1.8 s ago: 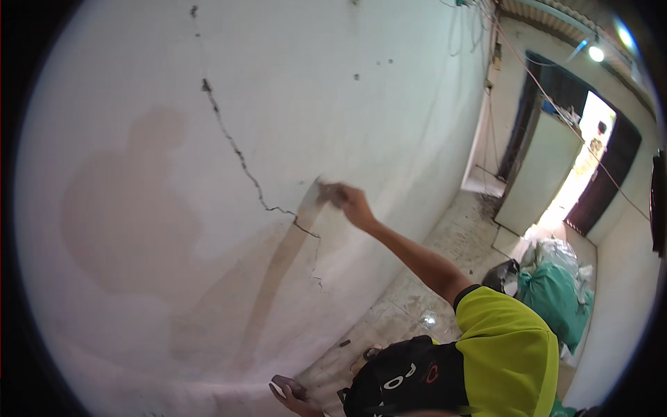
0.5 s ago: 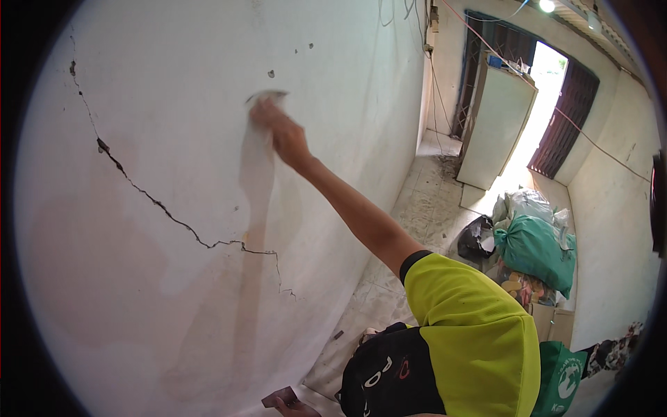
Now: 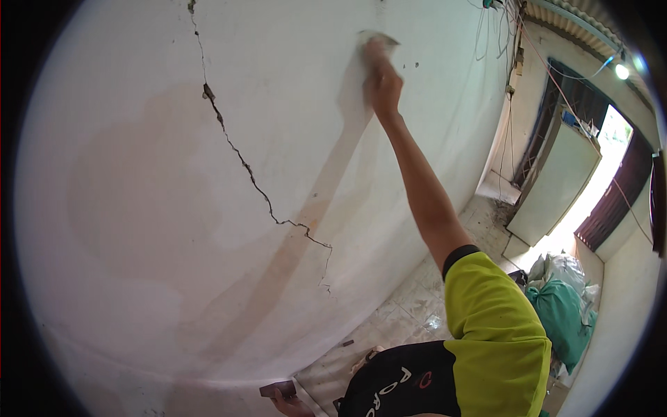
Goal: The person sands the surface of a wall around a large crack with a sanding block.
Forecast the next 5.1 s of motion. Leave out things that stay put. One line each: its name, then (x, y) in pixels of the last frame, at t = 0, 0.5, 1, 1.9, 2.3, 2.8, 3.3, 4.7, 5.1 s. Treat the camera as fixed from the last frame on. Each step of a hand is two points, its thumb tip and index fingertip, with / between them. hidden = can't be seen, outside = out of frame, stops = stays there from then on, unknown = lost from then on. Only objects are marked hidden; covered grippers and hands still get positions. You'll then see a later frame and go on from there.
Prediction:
worn, dusty sandpaper piece: (377, 44) (357, 17) outside (127, 53) (249, 72) (337, 115) (300, 154) (331, 253) (335, 270)
dark brown sandpaper piece: (277, 389) (278, 390) hidden hidden outside (284, 416) outside (294, 404) (307, 376)
left hand: (277, 388)/(282, 389) (276, 389)/(278, 385) (284, 397)/(279, 394) outside outside (280, 416)/(281, 412) (278, 416)/(282, 416) (283, 402)/(285, 400) (310, 371)/(306, 371)
right hand: (373, 76)/(364, 55) (361, 44)/(350, 26) outside (172, 71)/(123, 82) (267, 111)/(234, 108) (328, 147)/(311, 133) (320, 175)/(300, 166) (335, 255)/(328, 252) (349, 265)/(338, 258)

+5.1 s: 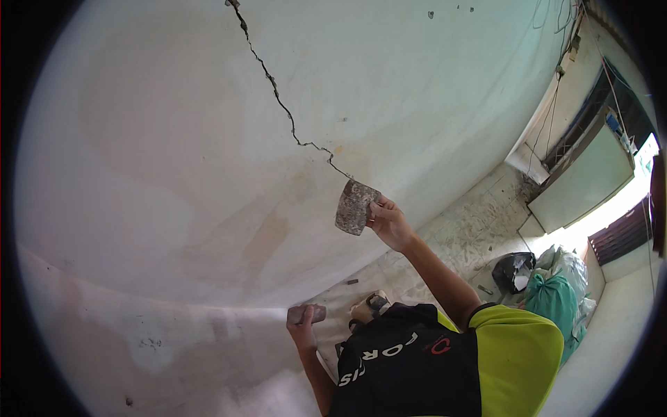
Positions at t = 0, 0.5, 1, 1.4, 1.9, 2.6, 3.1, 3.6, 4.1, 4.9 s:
worn, dusty sandpaper piece: (355, 206) (399, 141) (406, 126) (322, 243) (320, 208) (238, 12) (117, 32) (125, 198) (115, 253) (54, 215)
dark brown sandpaper piece: (306, 314) (295, 340) (298, 349) (310, 304) (299, 302) (299, 353) (303, 362) (293, 372) (300, 383) (309, 401)
left hand: (310, 309)/(306, 309) (296, 332)/(293, 333) (299, 342)/(296, 343) (308, 297)/(295, 289) (290, 302)/(281, 293) (288, 357)/(281, 352) (288, 367)/(294, 364) (283, 381)/(288, 375) (293, 392)/(287, 389) (306, 409)/(298, 410)
right hand: (372, 203)/(361, 194) (395, 144)/(400, 126) (398, 142)/(399, 122) (330, 237)/(321, 231) (328, 207)/(316, 198) (233, 69)/(200, 52) (145, 58)/(111, 64) (136, 194)/(128, 198) (121, 244)/(118, 246) (67, 215)/(65, 221)

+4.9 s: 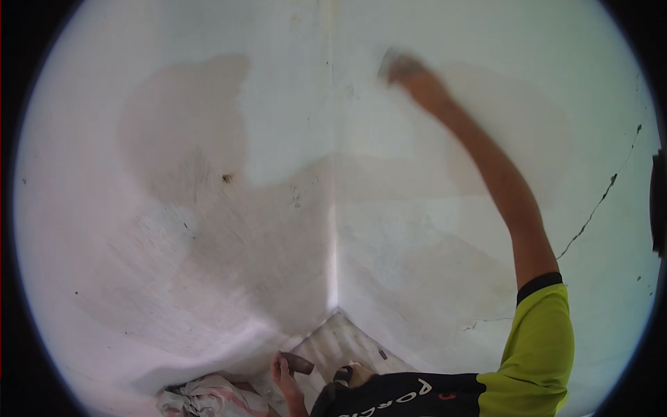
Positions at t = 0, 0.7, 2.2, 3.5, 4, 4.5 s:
worn, dusty sandpaper piece: (394, 66) (426, 12) (450, 191) (465, 232) (470, 220) (614, 287)
dark brown sandpaper piece: (296, 363) (312, 354) (334, 332) (347, 334) (335, 326) (370, 343)
left hand: (284, 362)/(279, 354) (300, 348)/(299, 342) (325, 324)/(324, 317) (338, 326)/(337, 318) (323, 319)/(329, 324) (311, 291)/(316, 298)
right hand: (403, 83)/(395, 81) (426, 32)/(417, 29) (469, 206)/(453, 207) (476, 247)/(471, 243) (479, 239)/(473, 229) (603, 295)/(608, 285)

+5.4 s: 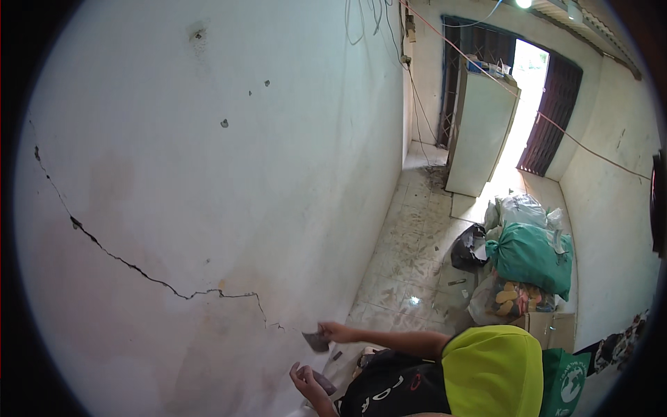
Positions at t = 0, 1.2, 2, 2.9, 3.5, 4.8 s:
worn, dusty sandpaper piece: (316, 341) (337, 323) (311, 314) (204, 221) (107, 64) (251, 224)
dark brown sandpaper piece: (319, 381) (78, 273) (105, 186) hidden hidden (277, 377)
left hand: (309, 368)/(299, 364) (85, 272)/(65, 258) (100, 213)/(112, 187) (273, 383)/(276, 380) outside (270, 384)/(263, 388)
right hand: (321, 335)/(321, 333) (346, 328)/(348, 322) (318, 316)/(319, 314) (285, 368)/(282, 370) (134, 94)/(109, 82) (281, 242)/(266, 230)

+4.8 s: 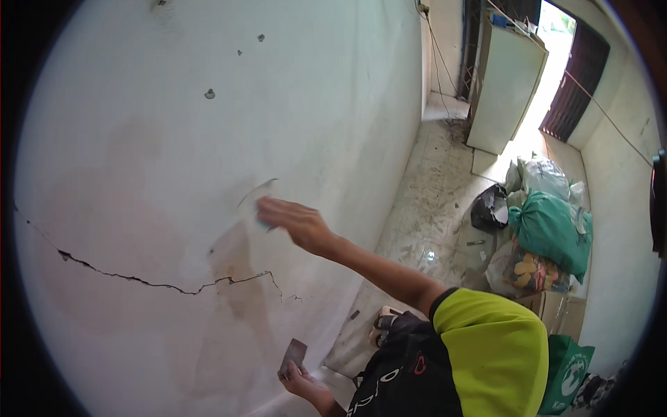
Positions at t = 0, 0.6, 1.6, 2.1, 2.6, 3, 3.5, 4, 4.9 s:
worn, dusty sandpaper piece: (258, 202) (302, 232) (289, 247) (237, 290) (267, 270) (301, 282) (327, 291) (329, 290) (302, 300)
dark brown sandpaper piece: (294, 357) (298, 361) (285, 404) outside (291, 411) (290, 393) (297, 382) (299, 381) (292, 390)
left hand: (287, 365)/(280, 368) (291, 371)/(286, 366) (287, 412)/(285, 412) outside outside/(285, 416) (288, 401)/(282, 397) (293, 390)/(289, 386) (295, 389)/(290, 385) (289, 398)/(285, 394)
right hand: (293, 219)/(275, 208) (309, 234)/(303, 233) (291, 247)/(285, 233) (255, 286)/(236, 292) (280, 265)/(269, 265) (310, 277)/(298, 270) (339, 284)/(325, 275) (340, 284)/(326, 274) (309, 293)/(298, 286)

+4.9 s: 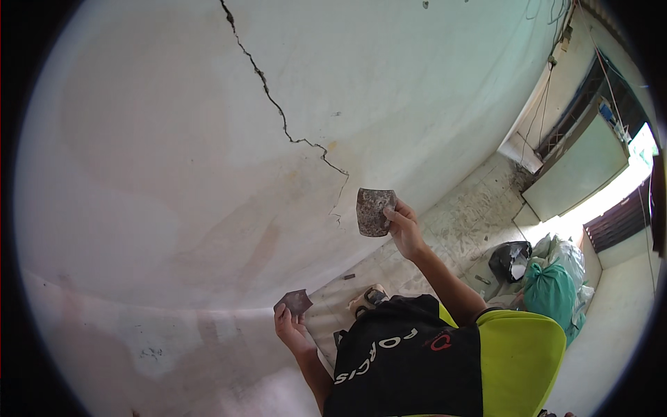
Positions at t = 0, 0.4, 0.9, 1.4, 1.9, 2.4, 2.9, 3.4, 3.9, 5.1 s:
worn, dusty sandpaper piece: (375, 212) (352, 210) (330, 189) (318, 186) (323, 185) (322, 184) (336, 184) (338, 184) (348, 130) (318, 137)
dark brown sandpaper piece: (294, 303) (287, 311) (279, 321) (274, 322) (278, 323) (278, 326) (280, 329) (281, 327) (281, 328) (265, 338)
left hand: (285, 310)/(283, 304) (280, 320)/(276, 313) (273, 331)/(268, 325) (269, 331)/(265, 326) (272, 334)/(267, 328) (271, 336)/(265, 329) (274, 339)/(269, 333) (275, 337)/(270, 331) (275, 339)/(270, 332) (260, 349)/(254, 342)
right hand: (388, 208)/(377, 197) (361, 206)/(352, 198) (338, 183)/(329, 175) (327, 181)/(320, 171) (333, 180)/(324, 172) (339, 178)/(324, 166) (341, 176)/(326, 171) (339, 179)/(331, 168) (346, 138)/(336, 123) (325, 147)/(301, 134)

